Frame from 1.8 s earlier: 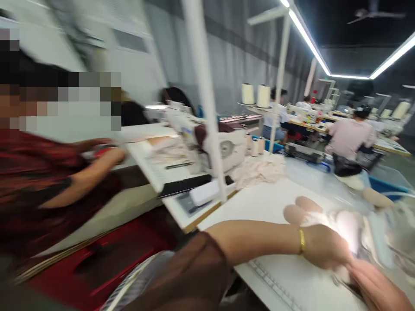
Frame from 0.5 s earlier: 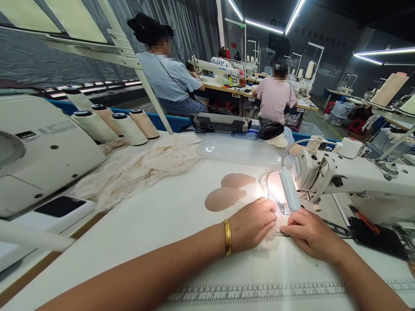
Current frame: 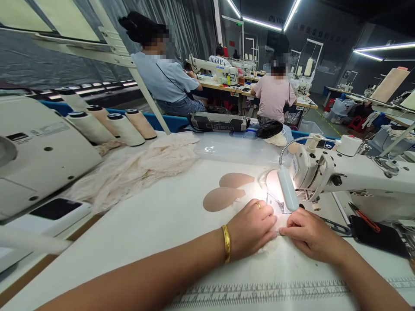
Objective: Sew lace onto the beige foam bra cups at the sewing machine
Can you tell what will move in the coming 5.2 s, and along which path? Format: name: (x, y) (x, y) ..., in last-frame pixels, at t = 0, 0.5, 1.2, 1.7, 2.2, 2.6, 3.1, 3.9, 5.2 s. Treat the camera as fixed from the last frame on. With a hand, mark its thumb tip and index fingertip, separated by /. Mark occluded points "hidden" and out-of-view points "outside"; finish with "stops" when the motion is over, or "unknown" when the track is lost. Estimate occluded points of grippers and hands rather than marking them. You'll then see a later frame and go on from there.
beige foam bra cup with lace: (274, 225) (275, 225) (278, 219) (280, 216) (279, 215) (276, 215) (256, 245) (269, 244) (282, 232)
left hand: (275, 231)/(271, 229) (275, 235)/(272, 231) (279, 227)/(278, 222) (280, 216)/(279, 215) (280, 210)/(280, 210) (268, 204)/(275, 206) (249, 240)/(257, 232) (258, 224)/(264, 223) (272, 237)/(274, 249)
right hand: (293, 231)/(280, 237) (294, 235)/(281, 242) (293, 222)/(284, 222) (295, 216)/(292, 222) (295, 215)/(288, 218) (290, 215)/(286, 214) (267, 259)/(273, 226) (282, 253)/(290, 223) (294, 215)/(289, 224)

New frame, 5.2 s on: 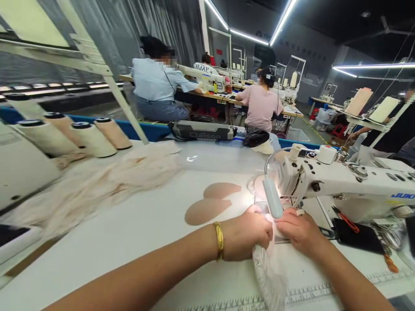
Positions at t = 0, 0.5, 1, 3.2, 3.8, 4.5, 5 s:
beige foam bra cup with lace: (269, 242) (269, 240) (269, 239) (269, 222) (270, 229) (274, 225) (275, 225)
left hand: (259, 249)/(261, 261) (259, 246)/(263, 256) (260, 246)/(264, 253) (265, 235)/(266, 225) (261, 235)/(269, 230) (260, 221)/(259, 229) (260, 220)/(262, 228)

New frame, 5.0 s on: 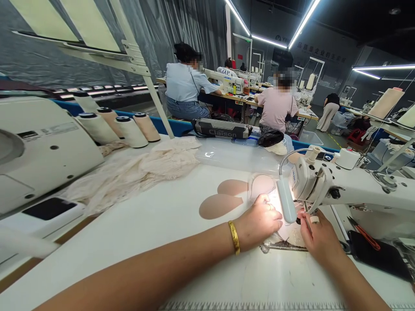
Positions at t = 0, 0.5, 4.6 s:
beige foam bra cup with lace: (285, 228) (286, 229) (153, 170)
black thread snips: (345, 247) (345, 247) (306, 256)
left hand: (270, 221)/(271, 229) (272, 223)/(274, 230) (245, 230)/(249, 208)
right hand: (304, 220)/(298, 221) (303, 219)/(298, 221) (300, 253)/(297, 257)

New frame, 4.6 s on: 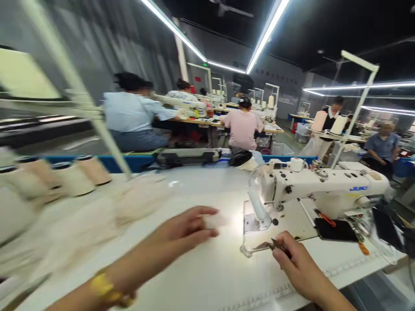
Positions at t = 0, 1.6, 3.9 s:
cream lace piece: hidden (240, 288) (232, 295)
black thread snips: (280, 247) (274, 261) (308, 252)
left hand: (225, 241)/(226, 224) (256, 259)/(254, 245) (242, 277)/(244, 269)
right hand: (276, 247)/(275, 251) (268, 266)/(266, 260) unknown

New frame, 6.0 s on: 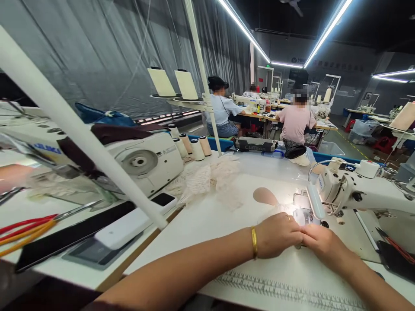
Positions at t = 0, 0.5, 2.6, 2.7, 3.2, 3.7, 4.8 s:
beige foam bra cup: (295, 232) (300, 226) (303, 222) (303, 222) (301, 230) (288, 257) (304, 247)
cream lace piece: (293, 223) (296, 222) (299, 227) (300, 227) (296, 226) (281, 239) (288, 233)
left hand: (287, 238)/(290, 243) (295, 230)/(289, 236) (302, 216)/(301, 219) (302, 216)/(300, 219) (294, 251)/(302, 245) (299, 260)/(302, 246) (301, 225)/(301, 227)
right hand: (304, 237)/(296, 244) (317, 234)/(305, 237) (318, 230)/(314, 234) (318, 229)/(314, 234) (302, 228)/(304, 223) (302, 255)/(294, 239) (309, 251)/(318, 230)

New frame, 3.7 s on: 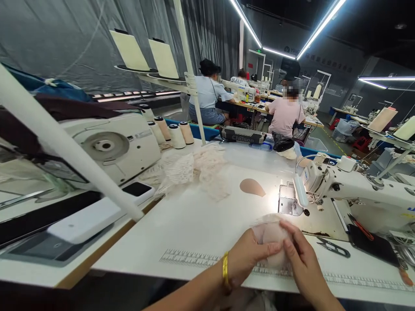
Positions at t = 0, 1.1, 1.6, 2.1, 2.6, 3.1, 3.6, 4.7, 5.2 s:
beige foam bra cup: (274, 242) (288, 233) (289, 230) (290, 229) (295, 229) (293, 228) (291, 219) (289, 213) (289, 215)
cream lace piece: (267, 226) (274, 221) (283, 234) (291, 246) (296, 250) (294, 250) (291, 236) (292, 227) (288, 208)
left hand: (284, 243)/(286, 232) (287, 213)/(287, 216) unknown
right hand: (286, 240)/(279, 227) (292, 236)/(301, 219) (288, 223)/(288, 222) (298, 220)/(294, 223) (303, 219)/(295, 220) (304, 219)/(296, 221) (306, 219)/(298, 222) (312, 211)/(305, 210) (300, 222)/(293, 219)

